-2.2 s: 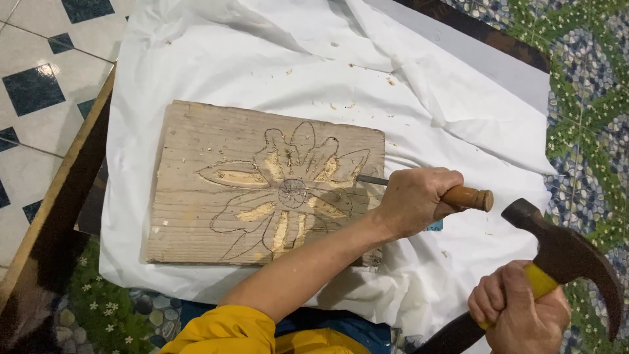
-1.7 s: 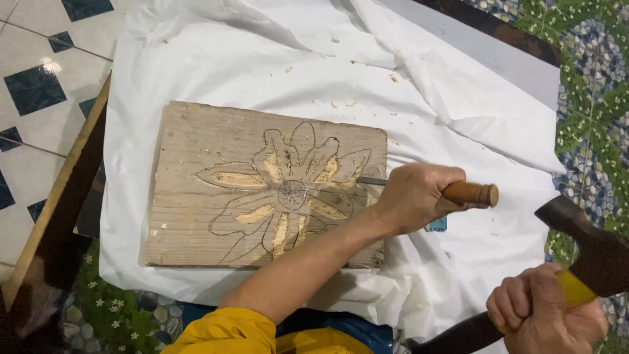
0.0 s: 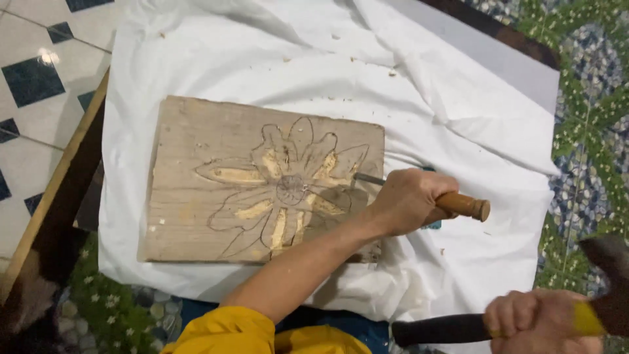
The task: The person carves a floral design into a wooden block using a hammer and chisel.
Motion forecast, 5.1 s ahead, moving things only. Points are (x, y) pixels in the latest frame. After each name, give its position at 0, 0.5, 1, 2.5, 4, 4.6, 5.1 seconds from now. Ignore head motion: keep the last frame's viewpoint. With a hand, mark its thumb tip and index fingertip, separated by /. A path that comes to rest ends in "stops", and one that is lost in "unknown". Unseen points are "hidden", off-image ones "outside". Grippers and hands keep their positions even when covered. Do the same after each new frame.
wood-handled chisel: (422, 194) (421, 195) (411, 195) (418, 195) (416, 198) (417, 186) (405, 188)
claw hammer with yellow and black handle: (570, 318) (547, 306) (515, 295) (504, 296) (504, 292) (520, 296) (482, 271)
left hand: (461, 210)/(446, 211) (461, 213)/(442, 213) (435, 200)/(431, 207) (460, 210)/(441, 208) (447, 207)/(436, 208) (465, 204)/(443, 202) (434, 198)/(431, 201)
right hand: (565, 312)/(554, 300) (530, 289)/(515, 290) (501, 276)/(492, 289) (492, 277)/(487, 286) (495, 273)/(491, 281) (509, 272)/(498, 286) (478, 257)/(473, 269)

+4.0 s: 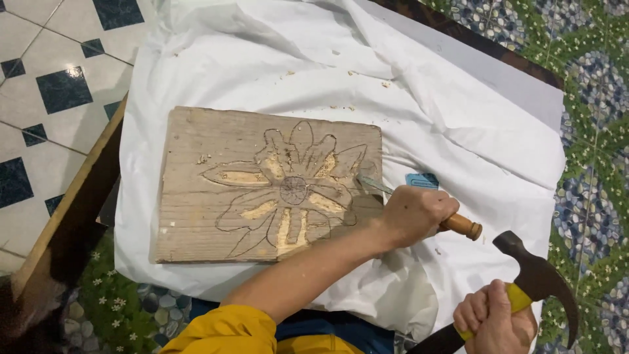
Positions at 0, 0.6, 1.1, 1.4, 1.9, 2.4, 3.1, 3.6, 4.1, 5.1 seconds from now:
wood-handled chisel: (420, 205) (419, 192) (409, 195) (408, 197) (403, 193) (410, 191) (406, 188) (408, 188) (408, 184) (401, 187)
claw hammer with yellow and black handle: (511, 300) (524, 301) (487, 278) (481, 280) (472, 272) (487, 283) (466, 279) (467, 274) (472, 276) (478, 271)
left hand: (450, 214)/(439, 215) (466, 209)/(445, 207) (437, 205)/(434, 207) (430, 199)/(426, 204) (427, 200)/(423, 202) (440, 191)/(431, 202) (433, 193)/(428, 198) (440, 195)/(430, 198) (437, 187)/(430, 193) (426, 190)/(422, 197)
right hand: (501, 281)/(497, 288) (513, 278)/(502, 292) (482, 264)/(478, 276) (475, 261)/(467, 273) (470, 256)/(466, 268) (479, 267)/(473, 278) (456, 264)/(451, 276) (459, 260)/(455, 272) (463, 260)/(459, 273) (470, 254)/(463, 267)

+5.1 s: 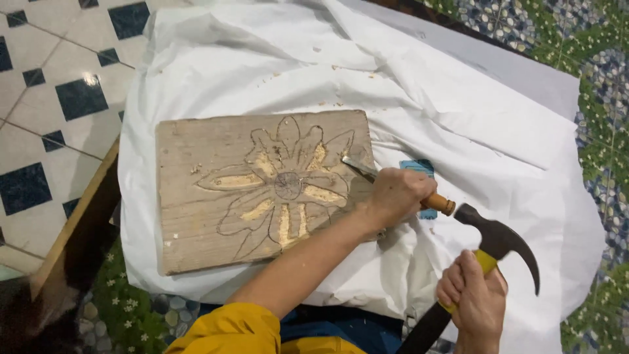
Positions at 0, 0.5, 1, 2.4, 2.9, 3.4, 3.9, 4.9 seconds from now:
wood-handled chisel: (399, 184) (401, 185) (406, 174) (404, 184) (406, 187) (403, 183) (396, 182) (300, 151)
claw hammer with yellow and black handle: (479, 266) (487, 275) (492, 278) (473, 269) (478, 274) (485, 276) (474, 266) (453, 284)
left hand: (424, 187)/(419, 194) (431, 192)/(425, 196) (450, 187)/(435, 185) (434, 196)/(425, 195) (431, 193)/(425, 196) (439, 192)/(426, 193) (426, 190)/(418, 196) (333, 151)/(341, 138)
right hand: (470, 250)/(464, 263) (478, 258)/(470, 266) (480, 260)/(477, 268) (469, 251)/(462, 263) (469, 257)/(462, 264) (472, 259)/(470, 267) (462, 252)/(458, 262) (436, 274)/(436, 273)

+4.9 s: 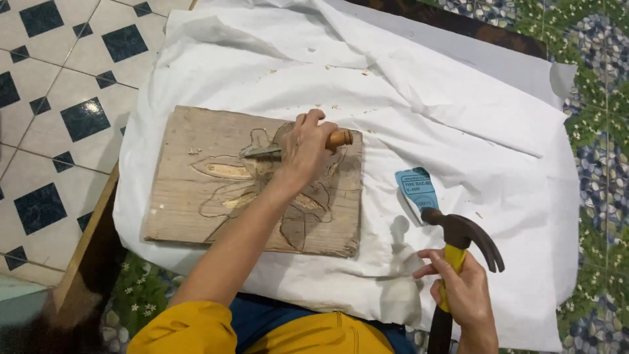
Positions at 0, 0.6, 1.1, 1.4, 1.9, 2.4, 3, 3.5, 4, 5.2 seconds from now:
wood-handled chisel: (298, 147) (319, 115) (320, 117) (316, 114) (314, 117) (318, 121) (318, 114) (309, 119) (319, 123) (312, 129)
claw hammer with yellow and black handle: (453, 264) (448, 263) (440, 258) (438, 256) (438, 255) (437, 251) (390, 97) (400, 93) (406, 109) (392, 113)
left hand: (328, 145)/(335, 132) (339, 112)/(351, 93) (341, 112)/(338, 96) (335, 108)/(335, 100) (333, 111)/(332, 105) (341, 118)/(335, 107) (341, 109)/(338, 115) (328, 109)/(326, 115) (344, 121)/(341, 123) (337, 129)/(334, 137)
right hand: (435, 254)/(436, 254) (431, 255)/(433, 259) (422, 251)/(425, 254) (421, 250)/(422, 253) (421, 248)/(420, 253) (422, 242)/(422, 246) (366, 109)/(373, 110) (370, 102)/(372, 95) (377, 118)/(379, 112) (364, 125)/(371, 124)

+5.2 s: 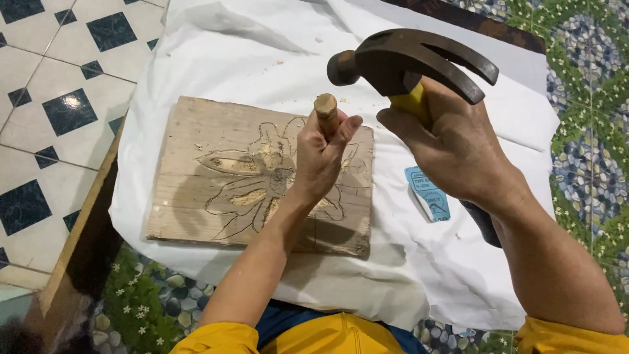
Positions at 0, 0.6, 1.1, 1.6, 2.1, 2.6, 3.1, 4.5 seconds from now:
wood-handled chisel: (329, 126) (325, 122) (316, 127) (301, 133) (310, 128) (326, 130) (318, 137) (380, 113)
claw hammer with yellow and black handle: (418, 108) (410, 80) (371, 76) (358, 88) (369, 94) (386, 91) (369, 96) (475, 227)
left hand: (358, 125)/(351, 134) (350, 119)/(347, 121) (332, 117)/(332, 118) (301, 105)/(302, 112) (324, 114)/(322, 117) (354, 130)/(350, 134) (332, 121)/(331, 125) (406, 103)/(392, 95)
right hand: (387, 120)/(395, 119) (373, 104)/(380, 105) (346, 102)/(353, 111) (339, 107)/(339, 110) (346, 109)/(348, 112) (359, 106)/(361, 104) (351, 120)/(355, 122) (463, 215)/(459, 218)

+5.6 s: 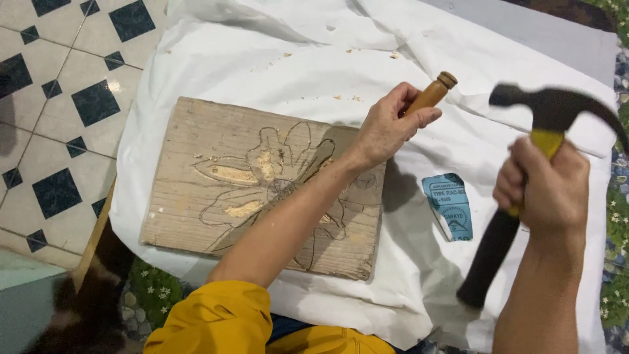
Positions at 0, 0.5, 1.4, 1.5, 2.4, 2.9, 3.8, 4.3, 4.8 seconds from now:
wood-handled chisel: (400, 123) (400, 126) (398, 137) (398, 137) (400, 124) (403, 128) (400, 141) (397, 142) (407, 132)
claw hammer with yellow and black handle: (539, 157) (506, 125) (508, 122) (520, 108) (521, 169) (518, 157) (513, 139) (507, 145) (510, 230)
left hand: (435, 111)/(427, 105) (435, 114)/(425, 108) (433, 122)/(420, 119) (432, 124)/(419, 121) (433, 111)/(421, 104) (435, 119)/(426, 111) (432, 138)/(423, 127) (426, 140)/(420, 130) (432, 131)/(437, 114)
right hand: (520, 140)/(519, 146) (494, 103)/(494, 113) (491, 99)/(495, 112) (497, 98)/(500, 111) (506, 149)/(503, 162) (503, 139)/(504, 150) (494, 119)/(498, 133) (488, 130)/(491, 141) (498, 214)/(494, 223)

